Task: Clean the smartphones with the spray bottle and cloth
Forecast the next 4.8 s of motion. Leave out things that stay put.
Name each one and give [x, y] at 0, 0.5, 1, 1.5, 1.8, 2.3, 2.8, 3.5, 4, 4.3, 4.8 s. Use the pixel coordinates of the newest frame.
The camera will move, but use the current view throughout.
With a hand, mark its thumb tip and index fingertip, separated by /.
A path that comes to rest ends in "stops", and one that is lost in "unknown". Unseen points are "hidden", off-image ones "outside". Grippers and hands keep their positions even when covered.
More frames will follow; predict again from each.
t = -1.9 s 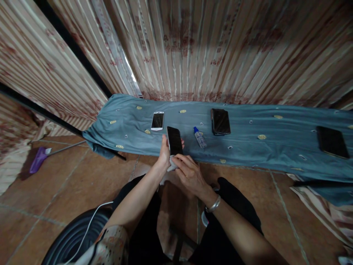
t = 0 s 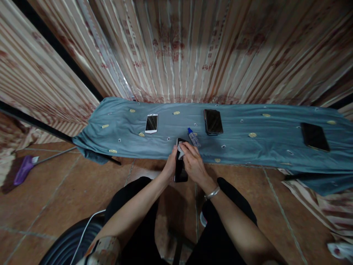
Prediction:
black smartphone: [181, 160] [180, 159] [174, 150] [168, 147] [169, 148] [176, 153] [180, 158] [180, 160] [179, 167] [178, 166] [178, 158]
small grey cleaning cloth: [181, 150] [179, 152] [171, 164] [170, 169] [174, 164] [181, 155] [186, 148] [178, 154] [183, 151] [183, 149] [189, 144]
left hand: [177, 145]/[186, 146] [176, 143]/[184, 146] [165, 138]/[179, 144] [157, 134]/[172, 135] [159, 135]/[174, 137] [169, 140]/[183, 145] [175, 143]/[186, 145] [173, 145]/[183, 145] [180, 151]/[186, 154] [178, 151]/[185, 156] [174, 146]/[185, 147]
right hand: [185, 154]/[177, 143] [184, 157]/[175, 145] [177, 169]/[165, 157] [176, 173]/[165, 162] [180, 168]/[169, 158] [186, 160]/[178, 149] [191, 153]/[183, 142] [182, 161]/[172, 155] [187, 152]/[178, 144] [188, 151]/[180, 142] [191, 146]/[186, 138]

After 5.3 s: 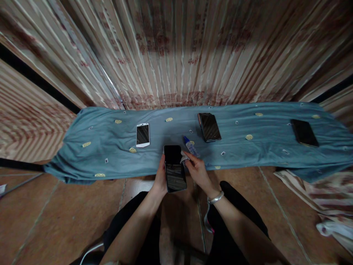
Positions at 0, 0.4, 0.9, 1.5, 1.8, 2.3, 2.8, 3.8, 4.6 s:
black smartphone: [175, 168] [168, 162] [162, 159] [160, 161] [161, 161] [169, 166] [177, 173] [161, 164] [167, 166]
small grey cleaning cloth: [184, 157] [180, 169] [176, 176] [166, 178] [158, 183] [165, 170] [169, 161] [166, 170] [165, 177]
left hand: [166, 156]/[181, 155] [158, 150]/[174, 149] [149, 149]/[164, 145] [148, 152]/[161, 148] [148, 153]/[162, 151] [159, 155]/[174, 156] [168, 160]/[175, 154] [151, 154]/[168, 151] [157, 155]/[174, 156]
right hand: [185, 160]/[180, 151] [182, 171]/[175, 162] [181, 178]/[173, 170] [171, 181]/[161, 175] [163, 185]/[153, 179] [168, 172]/[161, 164] [174, 163]/[164, 153] [172, 172]/[161, 163] [170, 178]/[160, 169]

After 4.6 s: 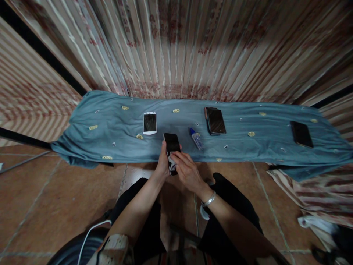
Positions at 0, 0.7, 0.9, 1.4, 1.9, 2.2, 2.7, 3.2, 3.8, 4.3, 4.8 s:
black smartphone: [173, 153] [181, 161] [183, 163] [184, 164] [184, 165] [185, 166] [180, 160] [168, 151] [163, 148] [166, 150] [168, 150]
small grey cleaning cloth: [172, 162] [178, 152] [179, 150] [176, 156] [183, 149] [186, 145] [188, 145] [180, 158] [180, 166] [176, 166] [167, 171]
left hand: [164, 143]/[180, 144] [174, 148]/[184, 146] [176, 149]/[185, 145] unknown
right hand: [177, 164]/[168, 155] [183, 154]/[174, 145] [184, 152]/[175, 143] [181, 158]/[170, 153] [187, 150]/[178, 144] [190, 147]/[182, 140] [189, 147]/[184, 139] [181, 159]/[175, 152] [182, 168]/[175, 159] [182, 168]/[172, 162] [171, 173]/[163, 165]

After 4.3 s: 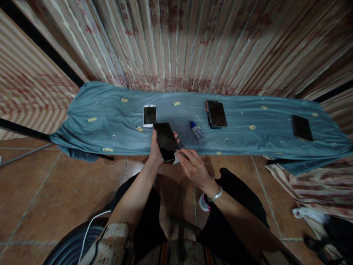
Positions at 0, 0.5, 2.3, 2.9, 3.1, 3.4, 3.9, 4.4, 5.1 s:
black smartphone: [167, 142] [168, 142] [183, 155] [180, 153] [180, 153] [182, 155] [178, 150] [172, 144] [165, 140]
small grey cleaning cloth: [177, 158] [167, 162] [183, 137] [188, 136] [187, 135] [183, 137] [174, 145] [167, 157] [173, 157]
left hand: [154, 130]/[171, 129] [153, 132]/[173, 132] [181, 141]/[187, 140] [174, 138]/[186, 139] [174, 139]/[187, 140] [176, 139]/[187, 139] [171, 136]/[181, 136] [162, 133]/[179, 134] [152, 128]/[169, 127]
right hand: [182, 160]/[173, 153] [172, 164]/[164, 156] [186, 134]/[181, 130] [191, 135]/[187, 130] [189, 136]/[186, 130] [186, 138]/[181, 131] [179, 147]/[169, 141] [172, 160]/[162, 154] [179, 161]/[169, 153]

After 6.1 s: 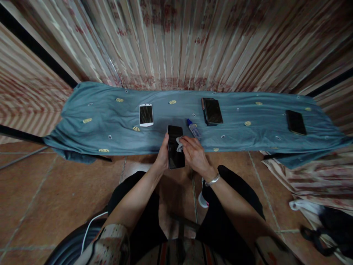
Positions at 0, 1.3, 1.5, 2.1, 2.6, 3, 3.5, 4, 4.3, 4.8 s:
black smartphone: [176, 147] [180, 152] [177, 150] [173, 144] [168, 141] [164, 138] [165, 140] [172, 144] [175, 147] [179, 150]
small grey cleaning cloth: [180, 144] [175, 143] [173, 146] [168, 159] [166, 161] [170, 158] [174, 152] [178, 147] [181, 143] [185, 137]
left hand: [169, 134]/[183, 134] [170, 138]/[181, 135] [167, 137]/[180, 135] [159, 133]/[180, 135] [156, 130]/[174, 130] [151, 128]/[169, 128] [153, 127]/[169, 129] [164, 131]/[181, 132] [169, 133]/[184, 133] [174, 136]/[186, 134]
right hand: [184, 146]/[176, 139] [179, 144]/[171, 137] [177, 148]/[169, 141] [173, 160]/[163, 155] [172, 165]/[162, 160] [176, 161]/[165, 157] [180, 155]/[169, 149] [182, 149]/[174, 143] [186, 145]/[177, 138] [190, 139]/[182, 132]

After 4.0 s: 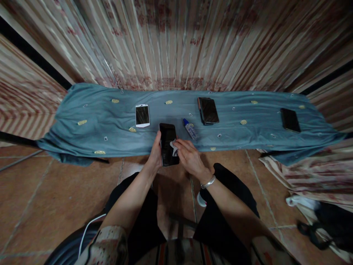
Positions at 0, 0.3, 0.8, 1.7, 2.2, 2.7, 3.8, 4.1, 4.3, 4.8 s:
black smartphone: [169, 144] [172, 147] [176, 150] [173, 148] [166, 142] [158, 138] [179, 150] [180, 151] [181, 152] [179, 151]
small grey cleaning cloth: [174, 147] [177, 143] [182, 137] [170, 144] [164, 156] [172, 163] [190, 139] [191, 134] [188, 135] [176, 147]
left hand: [160, 131]/[177, 132] [165, 133]/[180, 134] [171, 136]/[182, 134] [165, 136]/[178, 135] [155, 130]/[170, 131] [145, 126]/[160, 125] [173, 136]/[185, 135] [174, 137]/[188, 138] [174, 137]/[190, 139] [170, 135]/[183, 136]
right hand: [179, 149]/[170, 143] [182, 145]/[174, 139] [186, 139]/[178, 132] [176, 149]/[166, 141] [170, 162]/[160, 154] [178, 163]/[168, 161] [190, 136]/[187, 135] [193, 134]/[189, 130] [191, 136]/[184, 130] [180, 154]/[169, 151]

